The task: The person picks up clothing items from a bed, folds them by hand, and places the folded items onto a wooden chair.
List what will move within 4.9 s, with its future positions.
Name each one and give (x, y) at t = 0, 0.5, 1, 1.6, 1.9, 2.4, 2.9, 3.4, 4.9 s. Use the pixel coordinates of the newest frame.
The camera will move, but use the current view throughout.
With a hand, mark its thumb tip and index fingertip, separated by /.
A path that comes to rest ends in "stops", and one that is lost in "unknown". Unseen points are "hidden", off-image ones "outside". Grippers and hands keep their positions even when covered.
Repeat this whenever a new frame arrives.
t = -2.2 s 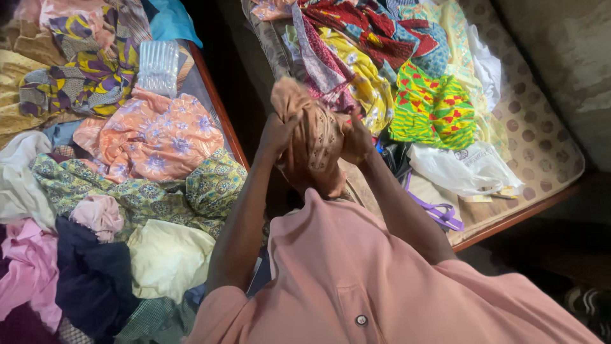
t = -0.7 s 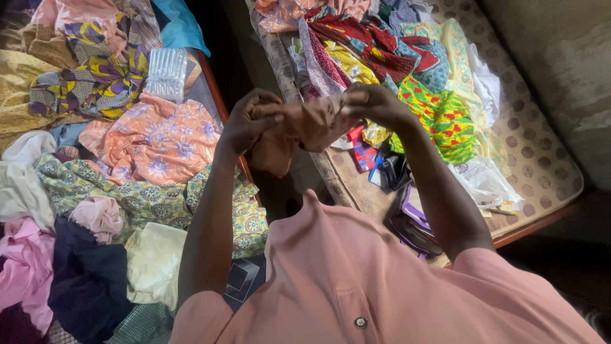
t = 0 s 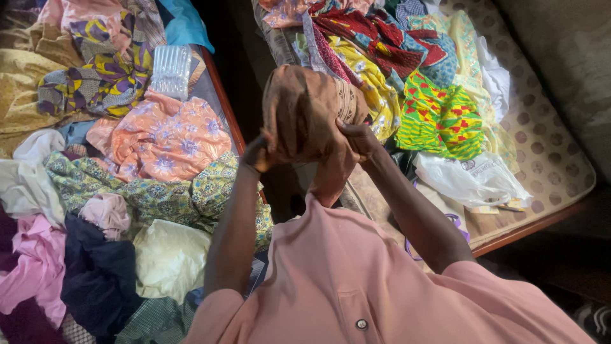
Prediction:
brown garment: (310, 119) (331, 132) (308, 127) (330, 123) (351, 128) (371, 92) (363, 146) (358, 151) (347, 150)
left hand: (271, 123)/(290, 122) (310, 118)/(307, 105) (293, 128)/(289, 112) (287, 121)/(290, 102) (309, 108)/(312, 92) (334, 111)/(345, 102) (342, 126)/(338, 107) (346, 147)/(325, 133) (311, 147)/(315, 145)
right hand: (339, 119)/(323, 118) (362, 114)/(358, 111) (341, 129)/(335, 112) (361, 104)/(362, 99) (383, 98)/(381, 93) (401, 128)/(401, 119) (394, 143)/(405, 134) (377, 164)/(386, 168) (387, 147)/(374, 146)

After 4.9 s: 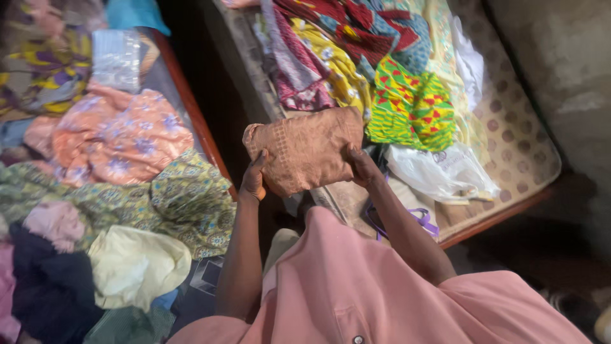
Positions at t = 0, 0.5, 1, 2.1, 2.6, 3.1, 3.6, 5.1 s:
brown garment: (307, 150) (216, 216) (199, 333) outside outside outside outside outside
left hand: (266, 150)/(273, 146) (172, 265)/(180, 238) outside outside outside outside outside outside
right hand: (350, 145)/(338, 144) (259, 172)/(250, 175) (186, 272)/(183, 273) outside outside outside outside outside

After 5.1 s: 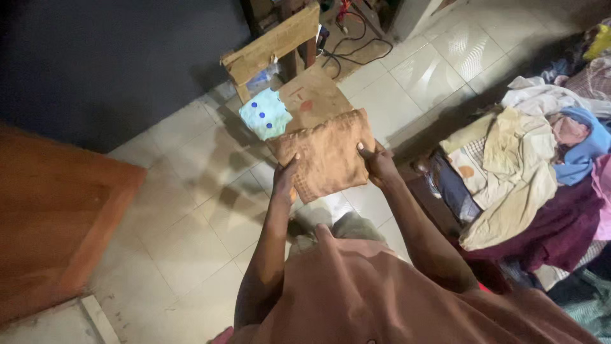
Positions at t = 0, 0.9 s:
brown garment: (325, 153) (311, 85)
left hand: (298, 157)/(298, 151) (295, 85)/(291, 90)
right hand: (362, 146)/(357, 139) (329, 74)/(331, 77)

